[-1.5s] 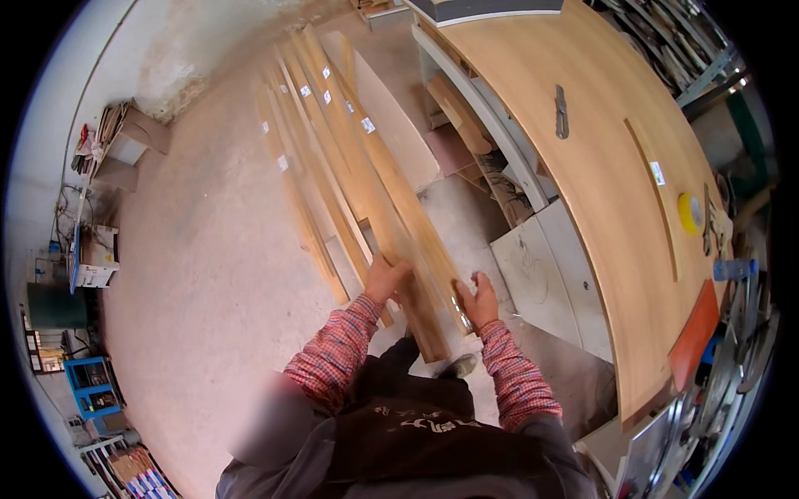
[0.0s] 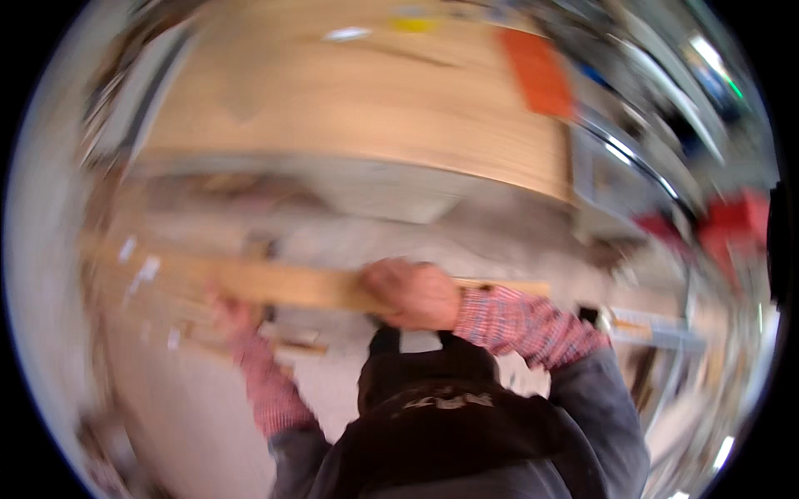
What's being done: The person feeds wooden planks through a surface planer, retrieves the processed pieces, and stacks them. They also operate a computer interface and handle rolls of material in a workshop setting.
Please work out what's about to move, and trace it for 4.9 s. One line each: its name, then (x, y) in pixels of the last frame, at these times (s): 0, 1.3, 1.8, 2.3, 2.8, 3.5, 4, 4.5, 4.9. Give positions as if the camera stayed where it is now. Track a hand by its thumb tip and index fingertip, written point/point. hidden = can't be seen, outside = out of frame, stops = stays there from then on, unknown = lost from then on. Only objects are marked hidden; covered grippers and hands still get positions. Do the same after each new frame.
long wooden plank with white labels: (312, 287) (597, 185) (578, 162) (561, 154) (573, 149) (600, 157) (596, 158) (588, 155) (612, 162)
left hand: (235, 283)/(217, 269) (541, 165)/(524, 173) (587, 181)/(596, 148) (600, 175)/(606, 139) (596, 169)/(605, 135) (615, 175)/(626, 154) (644, 198)/(652, 180) (679, 227)/(683, 217) (593, 167)/(600, 136)
right hand: (383, 313)/(366, 273) (625, 222)/(635, 199) (632, 213)/(647, 194) (637, 205)/(649, 190) (641, 199)/(635, 207) (650, 197)/(648, 201) (679, 209)/(675, 216) (613, 173)/(614, 136) (640, 194)/(648, 160)

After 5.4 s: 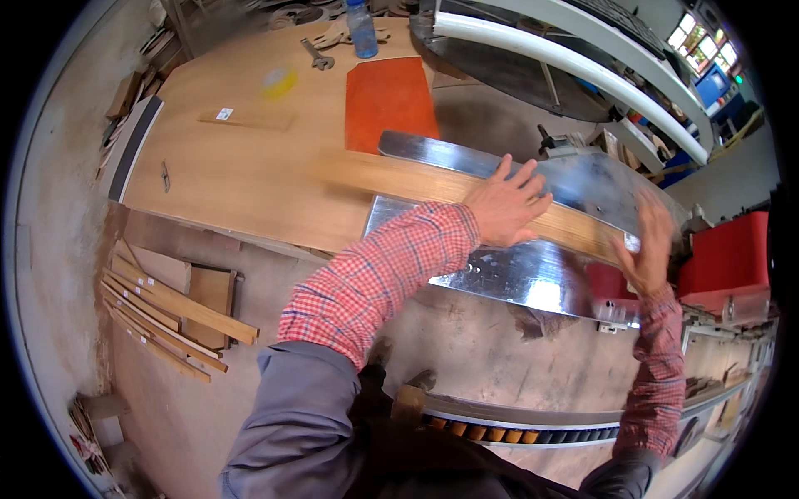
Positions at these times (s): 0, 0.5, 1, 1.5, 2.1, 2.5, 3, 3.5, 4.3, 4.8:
long wooden plank with white labels: (537, 218) (601, 240) (639, 256) (632, 254) hidden hidden hidden hidden hidden hidden
left hand: (532, 234)/(544, 195) (597, 302)/(620, 275) (422, 254)/(429, 213) (425, 248)/(430, 212) (451, 245)/(451, 210) (279, 165)/(279, 137) (271, 148)/(269, 123) stops
right hand: (614, 238)/(637, 195) (464, 213)/(471, 153) (561, 241)/(588, 197) (638, 251)/(654, 223) (552, 215)/(563, 185) (456, 240)/(485, 220) (453, 254)/(479, 236) (451, 256)/(478, 239) unknown

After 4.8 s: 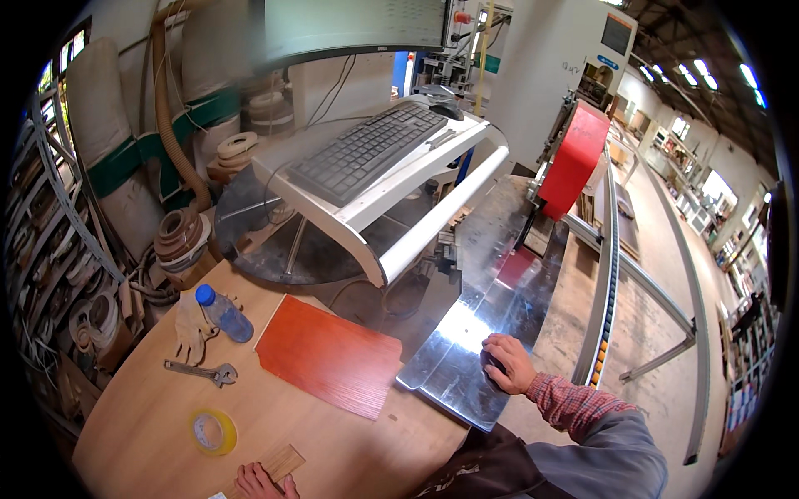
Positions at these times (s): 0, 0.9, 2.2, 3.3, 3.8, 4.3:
left hand: (288, 475)/(257, 461) (288, 473)/(256, 460) (286, 470)/(254, 457) (283, 466)/(250, 453) (278, 463)/(250, 450) (310, 451)/(275, 444)

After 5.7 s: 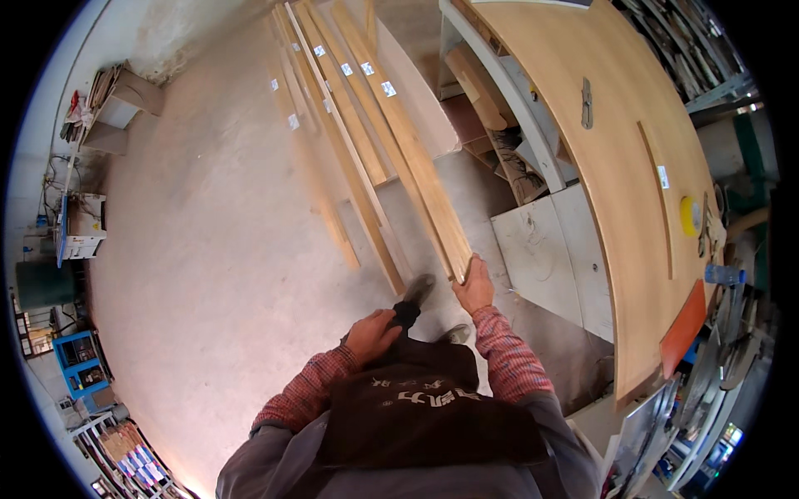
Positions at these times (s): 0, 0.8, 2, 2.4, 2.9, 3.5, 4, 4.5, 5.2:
long wooden plank with white labels: (409, 143) (470, 228) (630, 380) (647, 395) (654, 382) (654, 376) (652, 378) (649, 410) (661, 415)
left hand: (399, 330)/(395, 315) (448, 180)/(456, 180) (641, 341)/(627, 343) (639, 391)/(658, 386) (648, 388)/(666, 382) (652, 376)/(673, 371) (649, 386)/(669, 381) (641, 418)/(660, 413) (624, 473)/(635, 470)
right hand: (456, 282)/(474, 255) (510, 411)/(544, 391) (612, 449)/(627, 446) (622, 449)/(635, 451) (633, 440)/(628, 436) (638, 429)/(635, 426) (635, 437)/(633, 434) (627, 457)/(626, 456) (645, 396)/(666, 381)

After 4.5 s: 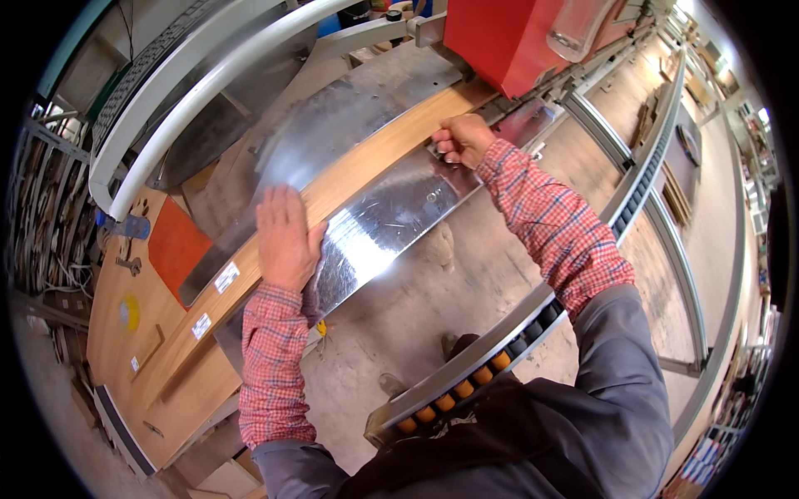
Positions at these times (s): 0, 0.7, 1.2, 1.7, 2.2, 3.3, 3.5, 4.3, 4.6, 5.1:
long wooden plank with white labels: (306, 210) (283, 237) (301, 218) (374, 156) (414, 128) hidden hidden hidden hidden hidden
left hand: (321, 224)/(293, 189) (461, 129)/(448, 100) (242, 309)/(205, 279) (292, 252)/(259, 213) (348, 199)/(321, 156) (198, 346)/(171, 330) (179, 359)/(161, 350) (168, 341)/(157, 333) (164, 344)/(157, 337) (162, 344)/(154, 335)
right hand: (441, 119)/(439, 125) (272, 278)/(235, 254) (361, 197)/(327, 159) (405, 178)/(405, 162) (396, 161)/(386, 169) (458, 325)/(461, 309) (458, 332)/(464, 319) (570, 302)/(596, 309) (550, 337)/(569, 345) (541, 352)/(558, 357)

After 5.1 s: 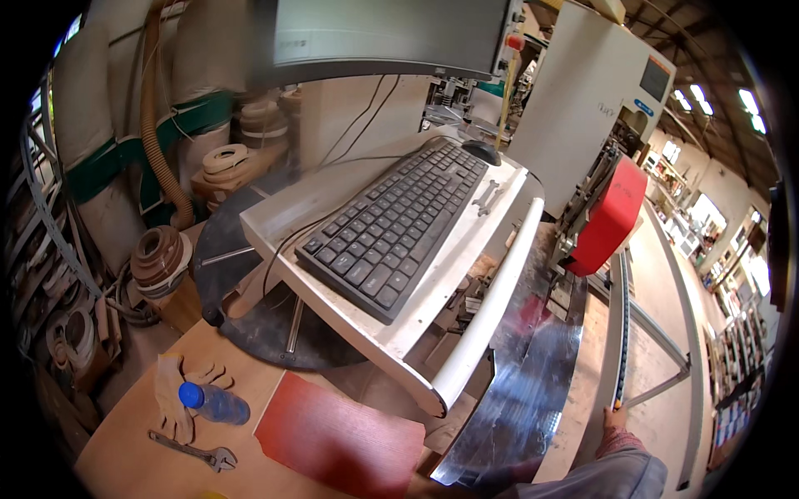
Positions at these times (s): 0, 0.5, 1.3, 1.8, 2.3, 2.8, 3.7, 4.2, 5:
right hand: (606, 408)/(613, 406) (604, 407)/(614, 405) (604, 407)/(613, 406) (606, 409)/(616, 407) (606, 407)/(614, 405) (607, 408)/(615, 406) (604, 409)/(613, 407) (596, 402)/(605, 406) (589, 399)/(595, 398)

